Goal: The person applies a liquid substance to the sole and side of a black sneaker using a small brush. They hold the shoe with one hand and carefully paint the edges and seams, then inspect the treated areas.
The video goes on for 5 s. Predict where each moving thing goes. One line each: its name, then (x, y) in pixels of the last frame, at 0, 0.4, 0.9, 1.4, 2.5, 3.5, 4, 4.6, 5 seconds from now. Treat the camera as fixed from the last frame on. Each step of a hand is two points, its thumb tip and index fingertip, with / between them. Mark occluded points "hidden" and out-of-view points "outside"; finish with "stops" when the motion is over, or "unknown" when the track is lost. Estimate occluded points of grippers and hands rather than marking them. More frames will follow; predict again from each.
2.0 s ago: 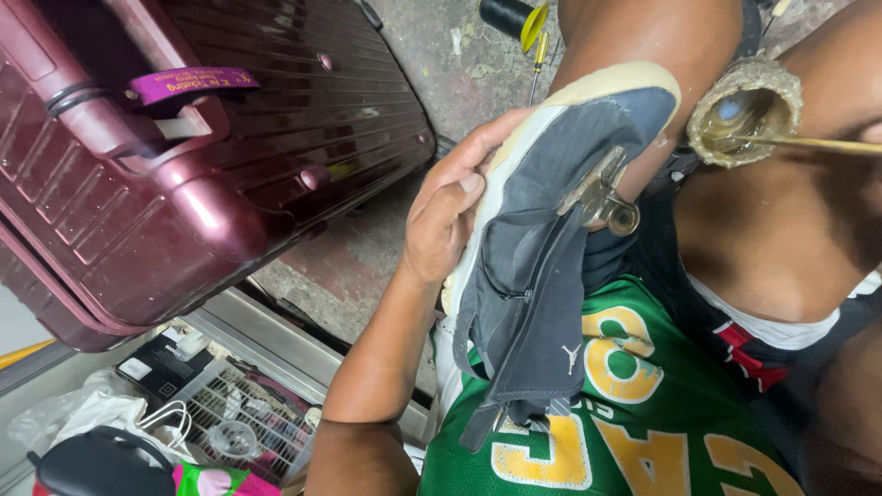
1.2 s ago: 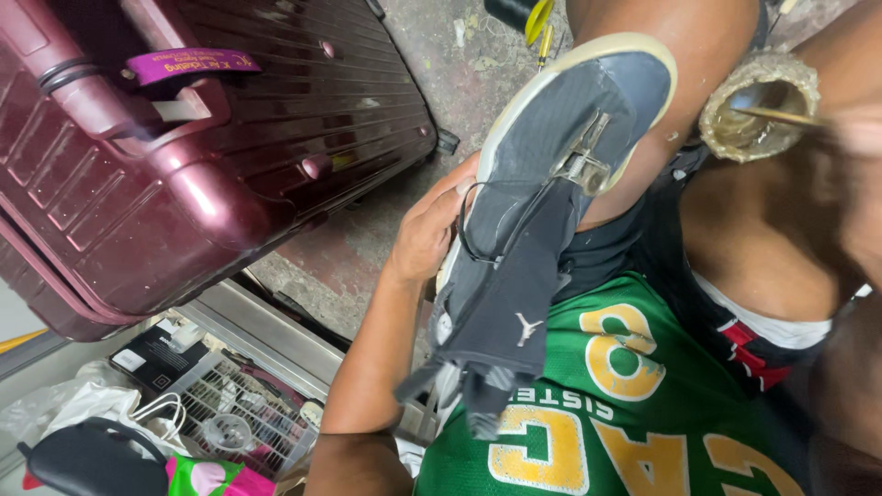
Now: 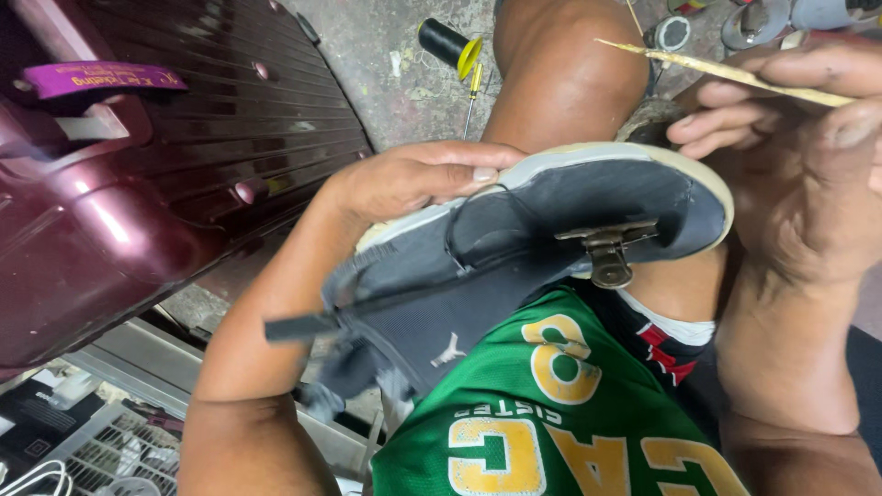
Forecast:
black sneaker with white sole: (517, 255) (545, 237) (617, 191) (700, 196) (673, 202) (596, 159) (534, 155) (540, 142) (518, 154)
thin wooden glue applicator stick: (737, 76) (771, 48) outside (838, 66) (711, 62) (839, 53) (871, 221) (736, 169) (784, 190)
left hand: (481, 180)/(529, 177) (549, 143)/(596, 161) (684, 68)/(708, 109) (860, 54)/(810, 124) (796, 120)/(841, 112) (527, 228)/(577, 166) (469, 226)/(529, 170) (496, 210)/(537, 161) (496, 209)/(525, 172)
right hand: (857, 146)/(767, 108) outside/(810, 98) outside outside/(831, 75) (838, 171)/(689, 131) (876, 178)/(759, 85) outside/(842, 203) (697, 163)/(714, 143) (810, 194)/(802, 186)

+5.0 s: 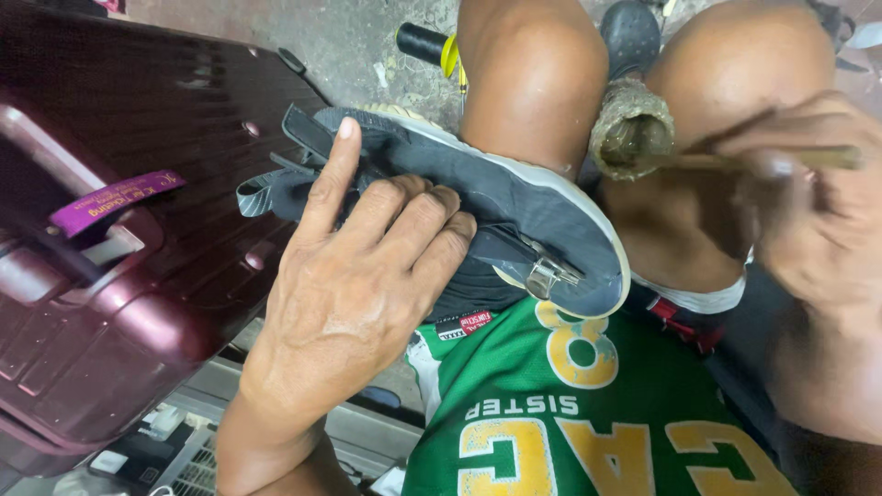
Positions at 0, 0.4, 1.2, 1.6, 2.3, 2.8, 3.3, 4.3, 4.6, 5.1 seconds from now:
black sneaker with white sole: (448, 207) (462, 209) (477, 187) (477, 184) (474, 188) (477, 185) (472, 188) (464, 190) stops
thin wooden glue applicator stick: (744, 160) (775, 161) (670, 203) (653, 196) (640, 200) (735, 167) (686, 154) (628, 196) (629, 201) (638, 200)
left hand: (437, 263)/(458, 222) (444, 248)/(469, 206) (472, 222)/(490, 179) (474, 222)/(490, 175) (474, 221)/(492, 179) (462, 229)/(485, 183) (470, 228)/(489, 183) (465, 221)/(483, 180) (463, 227)/(482, 181) (469, 222)/(484, 176)
right hand: (768, 162)/(762, 152) (790, 173)/(784, 168) (684, 223)/(681, 202) (656, 199)/(660, 181) (641, 202)/(643, 185) (729, 181)/(721, 156) (684, 171)/(687, 153) (620, 198)/(629, 177) (627, 211)/(640, 186) (631, 210)/(640, 186)

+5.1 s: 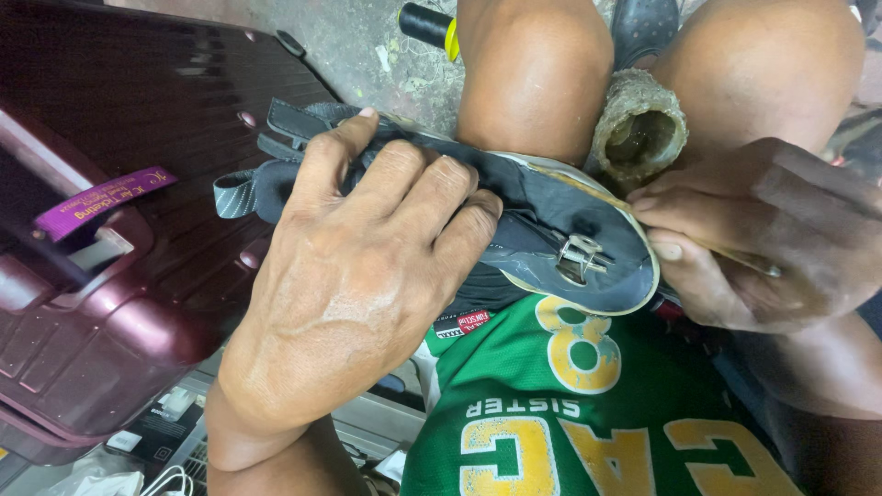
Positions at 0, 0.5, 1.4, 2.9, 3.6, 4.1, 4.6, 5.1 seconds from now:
black sneaker with white sole: (462, 209) (459, 208) (455, 215) (453, 212) (456, 211) (453, 208) (455, 210) (457, 229)
thin wooden glue applicator stick: (648, 218) (637, 221) (639, 228) (550, 174) (593, 192) (691, 158) (705, 155) (701, 217)
left hand: (466, 243)/(483, 194) (458, 247)/(479, 199) (454, 245)/(474, 201) (470, 284)/(483, 246) (459, 277)/(472, 241) (460, 268)/(471, 239) (461, 273)/(475, 232) (442, 291)/(454, 257)
right hand: (641, 227)/(651, 202) (647, 245)/(654, 220) (653, 244)/(659, 220) (546, 200)/(564, 163) (609, 200)/(570, 153) (620, 211)/(541, 174) (604, 210)/(597, 176) (677, 228)/(677, 219)

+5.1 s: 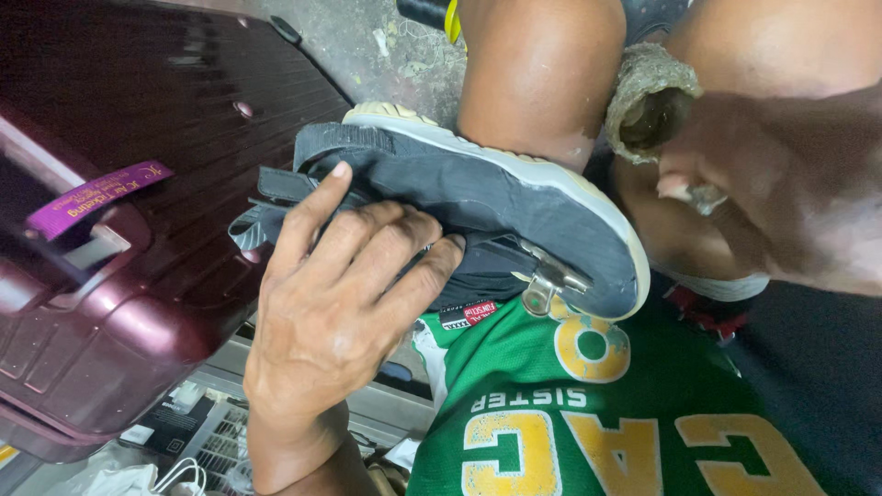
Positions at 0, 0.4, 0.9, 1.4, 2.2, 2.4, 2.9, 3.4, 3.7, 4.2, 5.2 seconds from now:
black sneaker with white sole: (455, 214) (467, 216) (451, 206) (459, 203) (490, 217) (487, 219) (474, 230) (477, 229) (478, 244) (421, 115) (456, 119)
thin wooden glue applicator stick: (706, 197) (691, 228) (796, 170) (688, 232) (686, 141) (610, 157) (563, 204) (573, 202) (634, 119) (771, 37) outside
left hand: (441, 277)/(452, 242) (459, 282)/(455, 274) (435, 264)/(453, 223) (437, 259)/(461, 214) (481, 313)/(498, 269) (498, 322)/(504, 310) (461, 311)/(485, 245) (456, 303)/(479, 253) (454, 293)/(451, 247) (303, 100)/(318, 55) (319, 215)/(288, 99)
right hand: (681, 209)/(681, 200) (675, 222)/(698, 215) (783, 196)/(773, 185) (654, 255)/(687, 216) (763, 225)/(732, 185) (630, 202)/(603, 158) (570, 252)/(554, 197) (585, 236)/(557, 188) (695, 225)/(647, 176) (694, 199)/(707, 88) (594, 197)/outside

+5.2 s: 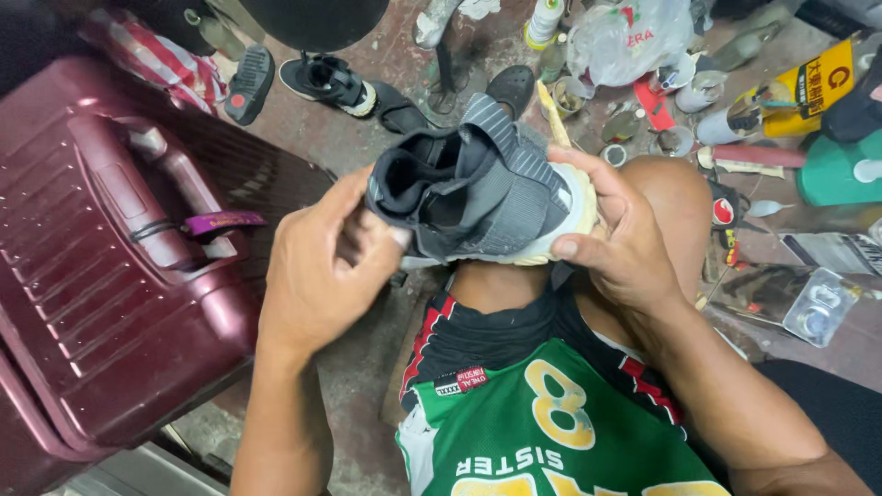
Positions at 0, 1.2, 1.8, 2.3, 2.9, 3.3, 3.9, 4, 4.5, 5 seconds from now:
black sneaker with white sole: (482, 190) (480, 234) (474, 257) (485, 268) (478, 265) (489, 262) (498, 259) (505, 246) (504, 240) (513, 237)
thin wooden glue applicator stick: (557, 121) (588, 110) (572, 187) (572, 206) (566, 207) (512, 193) (518, 161) (522, 163) (549, 137) (583, 192)
left hand: (398, 231)/(395, 168) (454, 267)/(421, 225) (456, 285)/(429, 249) (459, 291)/(434, 252) (463, 294)/(437, 255) (462, 293)/(440, 254) (453, 306)/(444, 242) (493, 350)/(464, 243) (515, 272)/(505, 251) (527, 235)/(517, 210)
right hand: (559, 237)/(554, 146) (571, 259)/(576, 145) (582, 274)/(558, 206) (579, 282)/(553, 218) (581, 283)/(555, 223) (573, 242)/(531, 217) (561, 226)/(570, 204) (568, 230)/(570, 207) (586, 187)/(584, 173) (603, 277)/(613, 253)

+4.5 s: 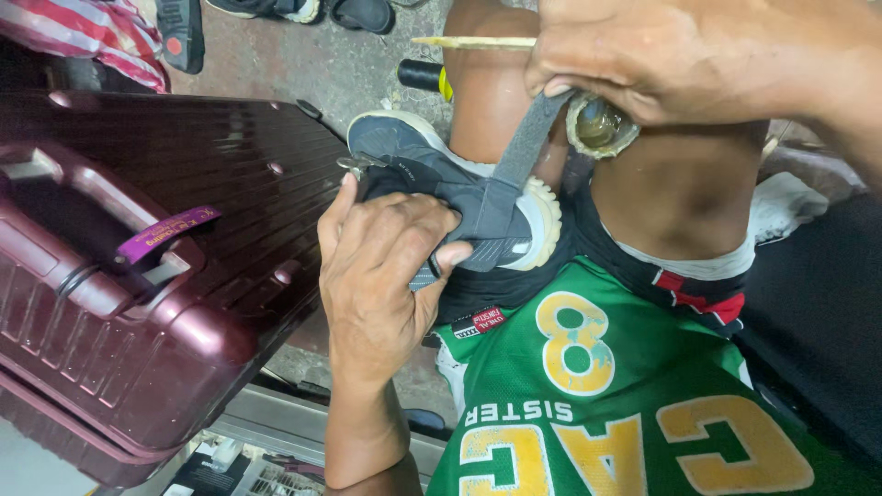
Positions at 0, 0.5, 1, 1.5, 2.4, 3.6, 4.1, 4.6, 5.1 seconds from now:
black sneaker with white sole: (455, 200) (454, 202) (446, 224) (472, 224) (490, 244) (512, 183) outside (856, 18) outside
thin wooden glue applicator stick: (489, 43) (532, 121) (453, 241) (623, 111) (490, 213) (289, 289) (512, 171) (537, 149) (402, 126)
crusted glue jar: (602, 124) (602, 124) (602, 124) (602, 124) (602, 124) hidden (614, 133) (603, 127) (530, 69)
left hand: (469, 241)/(452, 218) (473, 195)/(451, 167) (468, 214)/(436, 162) (484, 326)/(495, 221) (472, 265)/(456, 236) (218, 261)/(239, 242) (583, 183)/(538, 132) (589, 176)/(561, 107) (508, 141)/(443, 148)
right hand: (553, 100)/(546, 82) (578, 227)/(579, 200) (469, 311)/(462, 282) (609, 202)/(596, 176) (561, 239)/(556, 203) (516, 182)/(522, 140) outside outside outside

